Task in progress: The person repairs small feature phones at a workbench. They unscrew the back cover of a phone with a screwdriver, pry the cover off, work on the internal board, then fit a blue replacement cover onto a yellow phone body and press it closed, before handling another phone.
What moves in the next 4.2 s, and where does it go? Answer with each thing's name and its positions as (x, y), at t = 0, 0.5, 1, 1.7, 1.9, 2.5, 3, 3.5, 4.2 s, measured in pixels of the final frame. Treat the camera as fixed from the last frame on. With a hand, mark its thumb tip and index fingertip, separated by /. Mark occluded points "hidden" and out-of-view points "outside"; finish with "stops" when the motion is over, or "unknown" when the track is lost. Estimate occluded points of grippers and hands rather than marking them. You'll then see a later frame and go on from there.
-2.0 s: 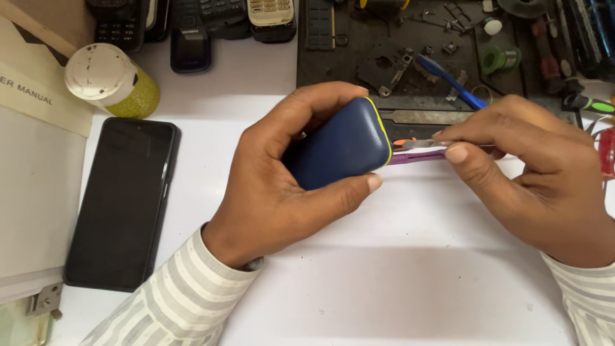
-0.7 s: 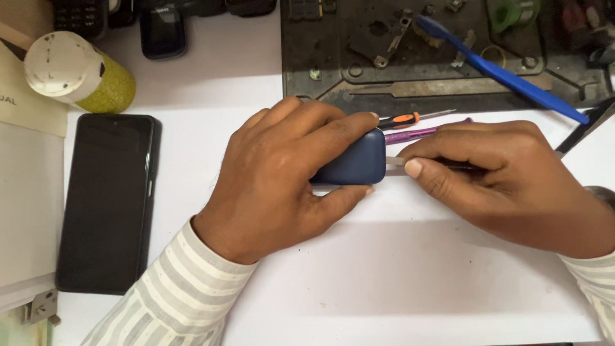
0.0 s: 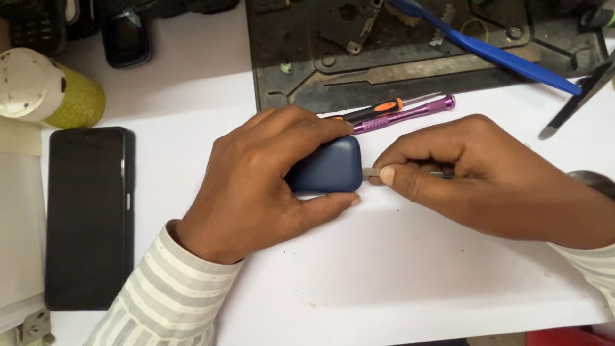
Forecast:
navy blue phone back cover: (327, 167) (327, 172) (324, 154) (333, 155) (332, 156) (319, 152) (308, 148) (309, 147) (304, 147)
yellow feature phone with blue front: hidden hidden (352, 131) (366, 149) (363, 148) (349, 138) (336, 134) (337, 133) (337, 154)
metal pry tool: (437, 174) (436, 181) (431, 180) (429, 168) (427, 184) (404, 210) (402, 219) (401, 218) (394, 180)
left hand: (348, 202)/(344, 127) (356, 209)/(349, 134) (365, 190)/(336, 116) (363, 193)/(331, 99) (361, 186)/(324, 92) (357, 161)/(313, 88) (344, 148)/(304, 82) (345, 145)/(299, 75) (330, 136)/(317, 85)
right hand: (377, 180)/(382, 193) (387, 190)/(379, 191) (381, 186)/(370, 189) (393, 169)/(385, 160) (381, 187)/(372, 189) (370, 220)/(371, 222) (364, 227)/(357, 230) (362, 230)/(362, 232) (362, 216)/(370, 184)

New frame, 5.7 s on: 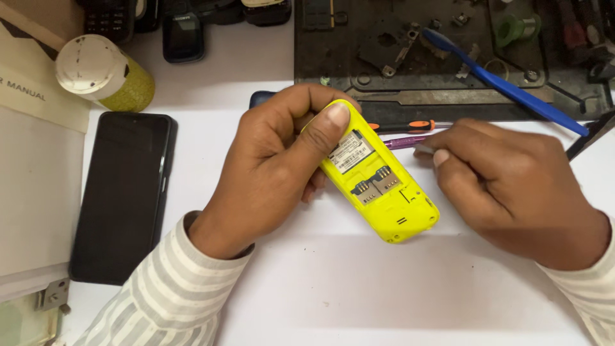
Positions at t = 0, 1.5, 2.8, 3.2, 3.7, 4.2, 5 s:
yellow feature phone with blue front: (370, 173) (366, 195) (372, 188) (371, 188) (371, 189) (374, 190) (374, 194)
metal pry tool: (428, 150) (442, 155) stops
purple screwdriver: (406, 142) (426, 140) (495, 171) (489, 169) (492, 169) (498, 166) (472, 150)
left hand: (340, 114)/(356, 122) (362, 201)/(370, 174) (366, 225)/(359, 162) (365, 223)/(357, 168) (365, 225)/(357, 169) (368, 224)/(361, 169) (369, 227)/(364, 174)
right hand: (444, 160)/(431, 151) (467, 146)/(462, 133) (506, 165)/(521, 143) (491, 162)/(515, 142) (492, 174)/(502, 140) (501, 167)/(508, 144) (478, 155)/(500, 118)

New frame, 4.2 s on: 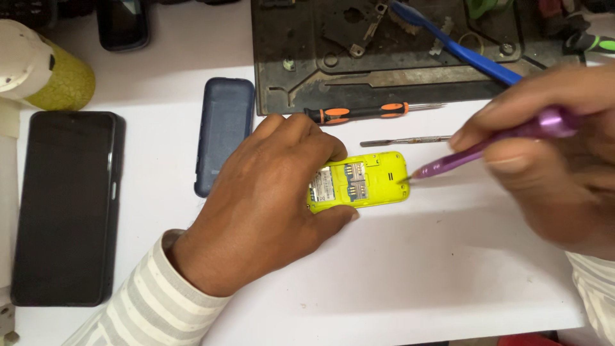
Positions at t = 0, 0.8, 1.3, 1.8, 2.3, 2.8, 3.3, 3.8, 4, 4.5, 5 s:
navy blue phone back cover: (224, 134) (224, 134) (224, 134) (224, 134) (224, 134) (224, 134) (224, 134) (224, 134) (224, 134) (224, 134) (268, 186)
yellow feature phone with blue front: (352, 182) (352, 186) (351, 186) (353, 186) (352, 185) (353, 186) (352, 186) (276, 91) (162, 84) (135, 69) (148, 75)
purple screwdriver: (482, 150) (461, 134) (451, 136) (465, 128) (470, 129) (476, 133) (504, 111) (427, 114) (420, 118) (464, 124) (464, 124)
left hand: (348, 218)/(337, 160) (349, 222)/(340, 165) (347, 223)/(338, 166) (348, 221)/(339, 166) (349, 219)/(340, 166) (347, 222)/(339, 166) (349, 223)/(338, 167) (305, 107)/(293, 90) (166, 66)/(199, 61) (3, 20)/(130, 8) (55, 1)/(190, 17)
right hand: (485, 151)/(492, 125) (460, 139)/(483, 96) (420, 148)/(450, 114) (461, 113)/(495, 94) (468, 114)/(503, 94) (441, 144)/(478, 114) (460, 118)/(493, 87) (419, 134)/(408, 97) (411, 141)/(402, 106) (277, 213)/(261, 177) (319, 221)/(304, 208)

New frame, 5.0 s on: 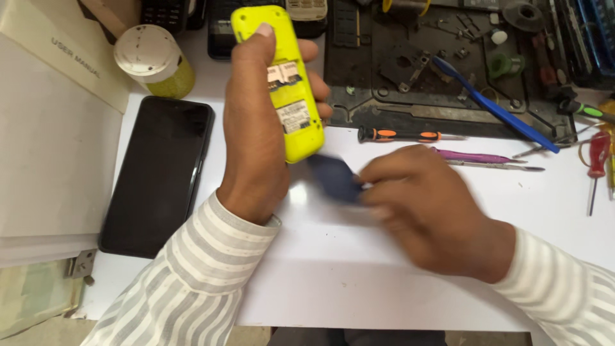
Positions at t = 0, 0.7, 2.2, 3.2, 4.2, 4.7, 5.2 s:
navy blue phone back cover: (335, 179) (383, 140) (387, 123) (394, 136) (382, 136) (385, 136) (382, 151)
yellow feature phone with blue front: (281, 85) (342, 135) (375, 128) (382, 139) (368, 147) (392, 130) (396, 133)
left hand: (256, 33)/(312, 51) (389, 140)/(382, 119) (362, 107)/(388, 121) (380, 112)/(400, 99) (375, 107)/(392, 100) (373, 108)/(390, 119) (349, 96)/(366, 92)
right hand: (378, 207)/(371, 194) (386, 169)/(411, 118) (394, 182)/(411, 117) (397, 195)/(426, 126) (396, 171)/(410, 120) (396, 176)/(390, 146) (391, 183)/(389, 160)

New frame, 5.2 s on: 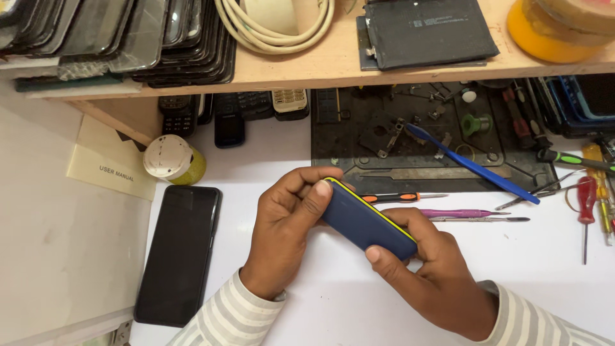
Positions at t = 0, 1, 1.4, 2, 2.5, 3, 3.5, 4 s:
navy blue phone back cover: (365, 222) (373, 204) (365, 209) hidden hidden hidden hidden hidden
yellow feature phone with blue front: (372, 209) (379, 194) (368, 198) (359, 223) (357, 223) (363, 210) (360, 219) (365, 216)
left hand: (323, 186)/(341, 176) (334, 194)/(343, 182) (339, 192)/(341, 173) (337, 191)/(348, 179) (335, 192)/(342, 175) (289, 184)/(286, 162) (193, 113)/(185, 85) (247, 121)/(229, 119)
right hand: (373, 254)/(373, 229) (385, 247)/(382, 209) (378, 240)/(377, 198) (377, 241)/(367, 221) (383, 237)/(366, 211) (390, 227)/(382, 195) (387, 231)/(374, 208) (390, 232)/(381, 202)

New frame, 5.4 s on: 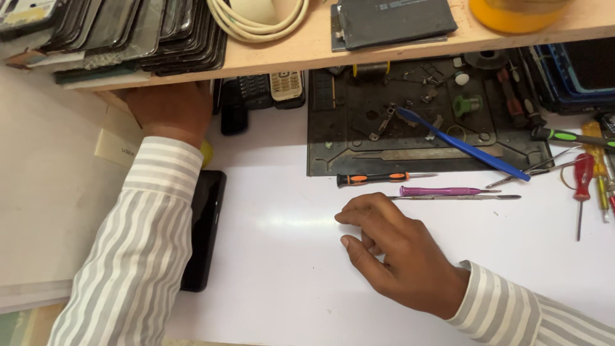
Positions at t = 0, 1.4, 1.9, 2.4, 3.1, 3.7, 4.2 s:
black Nokia phone: hidden hidden hidden hidden hidden (242, 150) (350, 202)
left hand: (194, 73)/(176, 63) (231, 114)/(215, 78) (253, 85)/(240, 79) (223, 115)/(221, 111) (226, 90)/(207, 76) (226, 180)/(223, 180) (340, 239)/(337, 235)
right hand: (349, 244)/(340, 223) (351, 241)/(345, 225) (351, 242)/(344, 226) (350, 242)/(344, 228) (350, 245)/(343, 229) (352, 241)/(345, 218) (371, 208)/(361, 194)

